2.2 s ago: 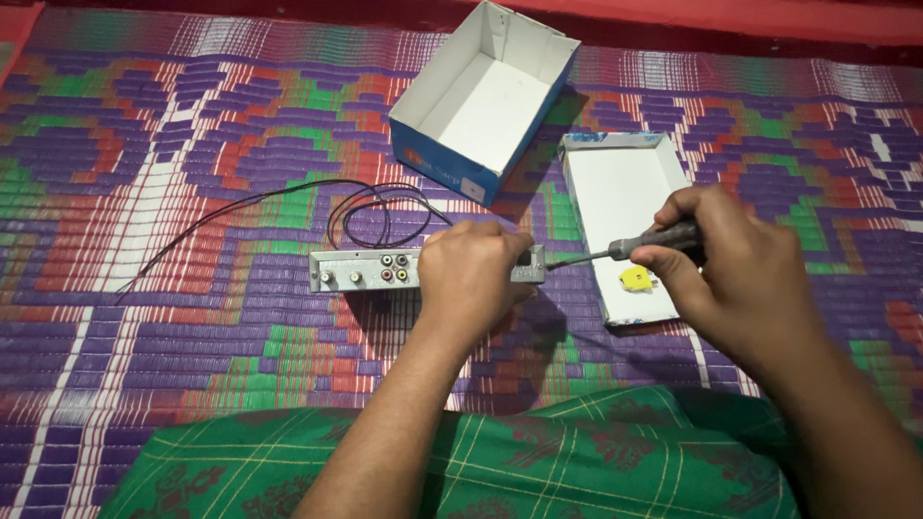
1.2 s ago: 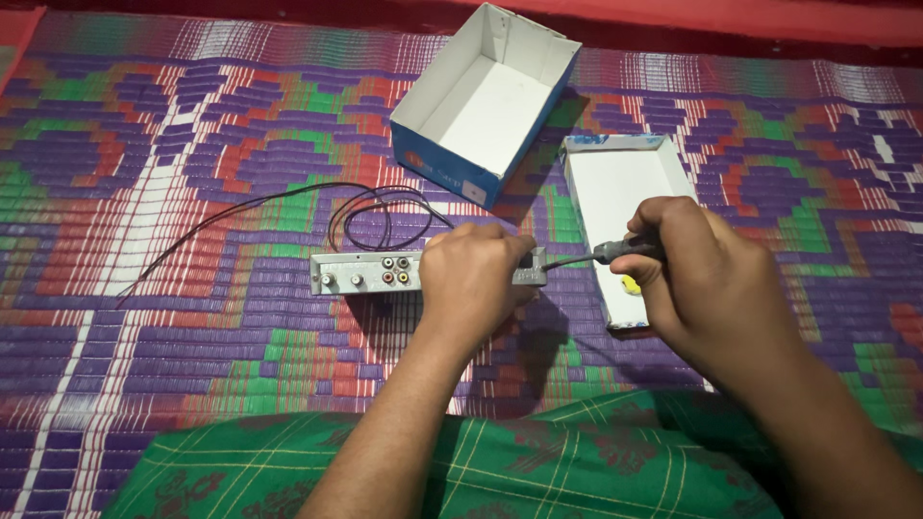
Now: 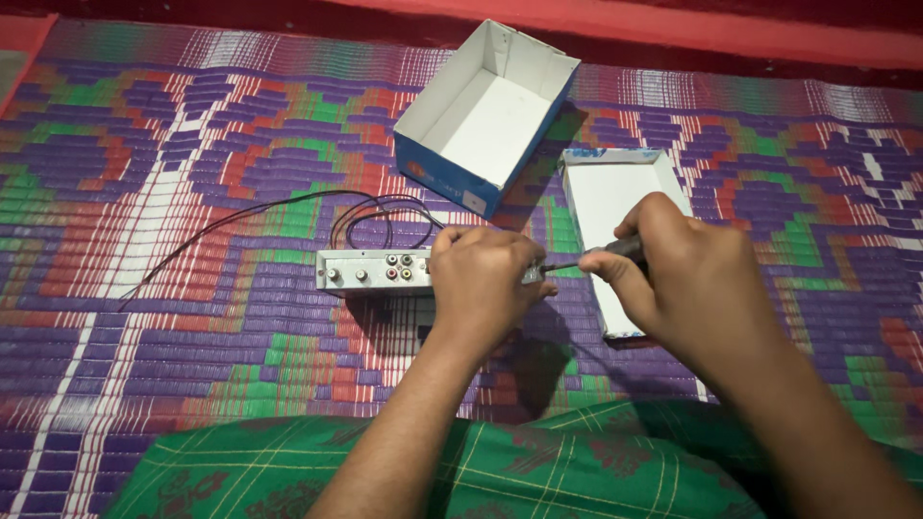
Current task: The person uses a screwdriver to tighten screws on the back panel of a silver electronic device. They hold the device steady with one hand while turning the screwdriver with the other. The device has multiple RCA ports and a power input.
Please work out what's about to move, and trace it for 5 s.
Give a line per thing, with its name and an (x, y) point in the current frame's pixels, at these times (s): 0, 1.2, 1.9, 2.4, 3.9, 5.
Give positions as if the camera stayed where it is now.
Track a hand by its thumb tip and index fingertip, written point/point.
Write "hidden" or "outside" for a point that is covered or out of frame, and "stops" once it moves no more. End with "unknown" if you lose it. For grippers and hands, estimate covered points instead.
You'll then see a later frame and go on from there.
right hand: (583, 266)/(635, 242) (590, 278)/(643, 228) (621, 264)/(623, 235) (591, 262)/(647, 268) (595, 259)/(648, 261) (641, 266)/(619, 209)

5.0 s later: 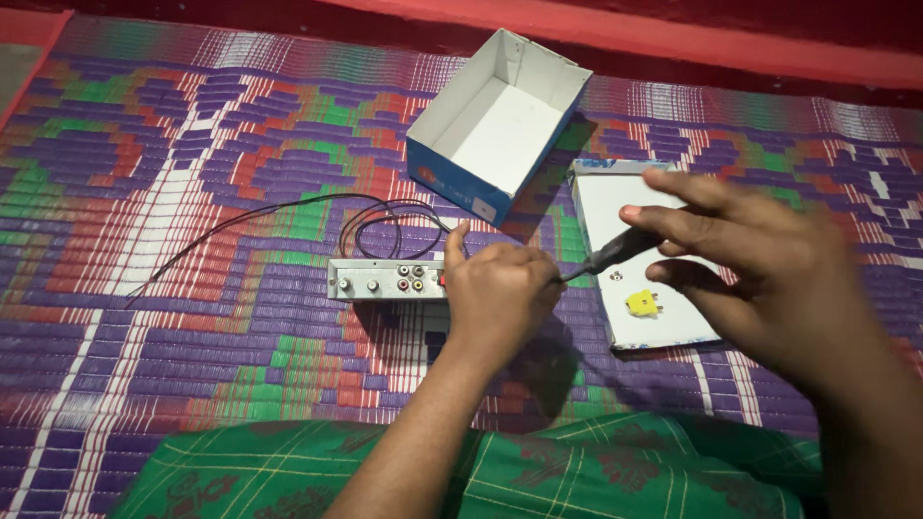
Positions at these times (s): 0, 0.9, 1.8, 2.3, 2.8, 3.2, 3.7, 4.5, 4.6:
dark-handled screwdriver: (611, 254) (622, 259) (626, 258) (635, 248) stops
left hand: (558, 288)/(551, 275) (530, 296)/(535, 245) stops
right hand: (655, 275)/(635, 218) (630, 255)/(670, 230) (634, 264)/(660, 236) (666, 243)/(682, 212) (660, 239)/(681, 212) (656, 235)/(678, 210) (660, 235)/(679, 207) (668, 228)/(674, 198) (660, 228)/(669, 195)

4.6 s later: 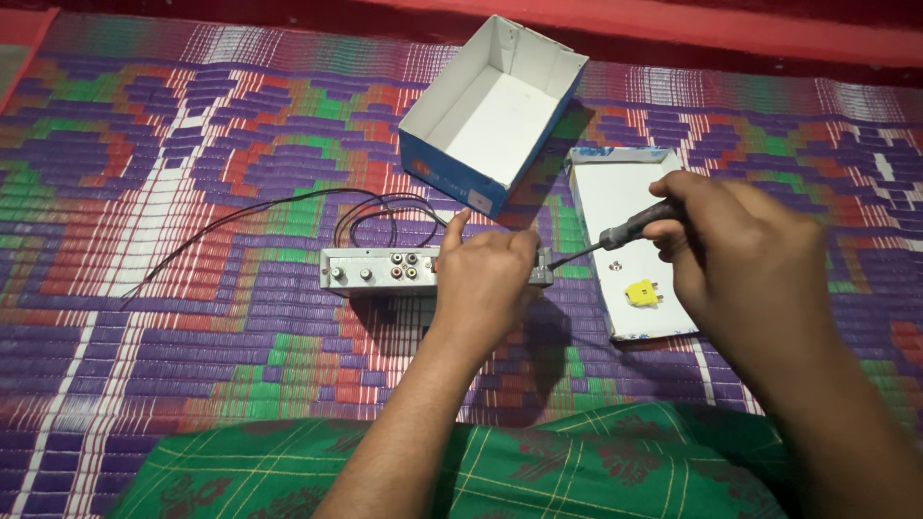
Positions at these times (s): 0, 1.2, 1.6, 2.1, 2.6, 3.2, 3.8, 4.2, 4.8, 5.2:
dark-handled screwdriver: (622, 235) (611, 252) (604, 257) (616, 260) (612, 248) (604, 259) (604, 251) (609, 248) (613, 251) (617, 242)
left hand: (528, 286)/(529, 245) (555, 293)/(540, 247) (555, 279)/(541, 261) (553, 272)/(542, 262) (553, 300)/(538, 258) (550, 298)/(533, 252) (550, 299)/(534, 251) (548, 298)/(533, 250) stops
right hand: (652, 218)/(661, 184) (590, 256)/(656, 256) (597, 246)/(685, 272) (606, 278)/(641, 206) (629, 262)/(635, 225) (602, 258)/(683, 266) (609, 240)/(646, 221) (629, 250)/(641, 216) (627, 230)/(682, 263) (621, 213)/(660, 205)

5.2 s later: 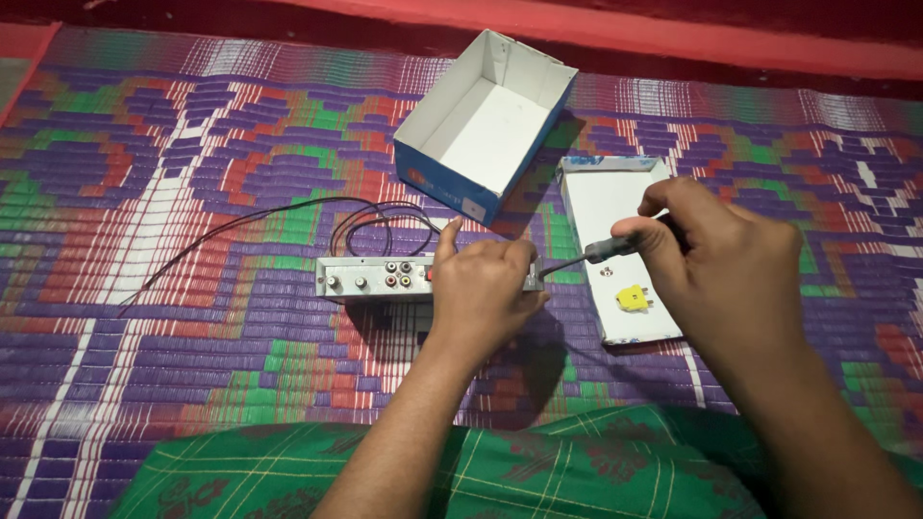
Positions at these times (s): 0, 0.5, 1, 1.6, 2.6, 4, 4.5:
dark-handled screwdriver: (609, 248) (606, 255) (614, 246) (646, 238) (624, 245) (604, 248) (602, 248)
right hand: (612, 219)/(650, 211) (614, 263)/(660, 248) (644, 250)/(646, 214) (687, 230)/(688, 191) (674, 243)/(660, 215) (659, 257)/(626, 219) (629, 244)/(641, 207)

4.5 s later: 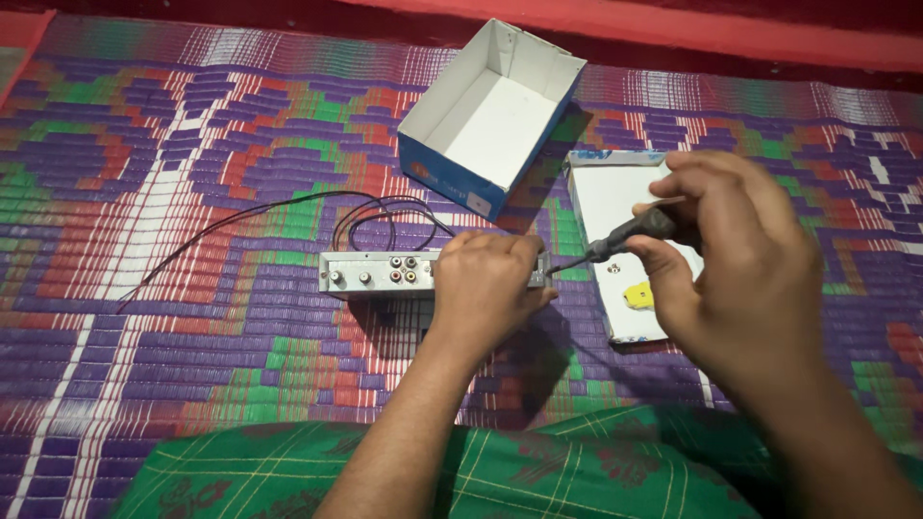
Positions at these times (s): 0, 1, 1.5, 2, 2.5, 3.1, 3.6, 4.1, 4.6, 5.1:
right hand: (639, 240)/(653, 203) (663, 255)/(647, 203) (647, 249)/(642, 221) (669, 244)/(659, 200) (696, 242)/(676, 200) (667, 220)/(689, 189) (652, 226)/(672, 192) (654, 222)/(675, 189) (651, 221)/(673, 188) (646, 245)/(655, 221)

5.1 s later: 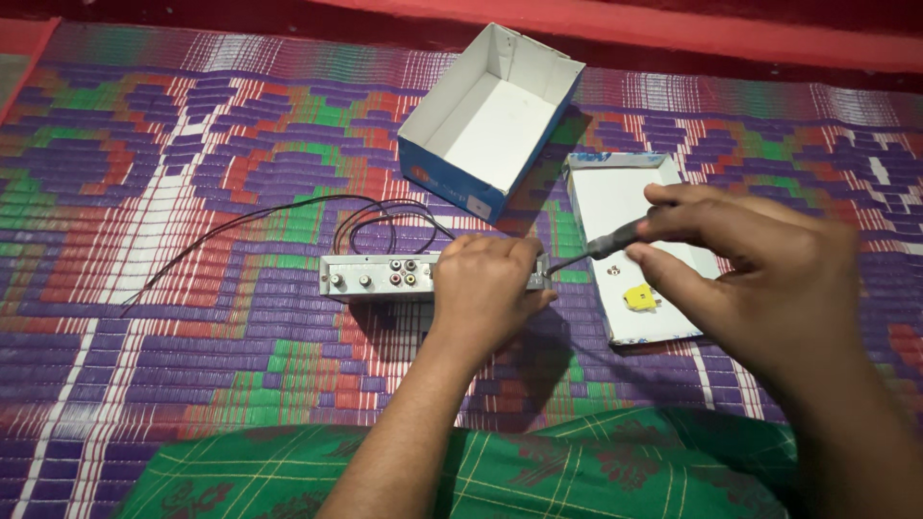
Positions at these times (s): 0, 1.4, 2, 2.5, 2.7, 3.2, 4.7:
dark-handled screwdriver: (613, 242) (645, 261) (593, 329) (603, 342) hidden hidden hidden
right hand: (643, 247)/(652, 223) (707, 249)/(659, 235) (563, 265)/(556, 256) (545, 277)/(556, 265) (548, 278)/(553, 265) stops

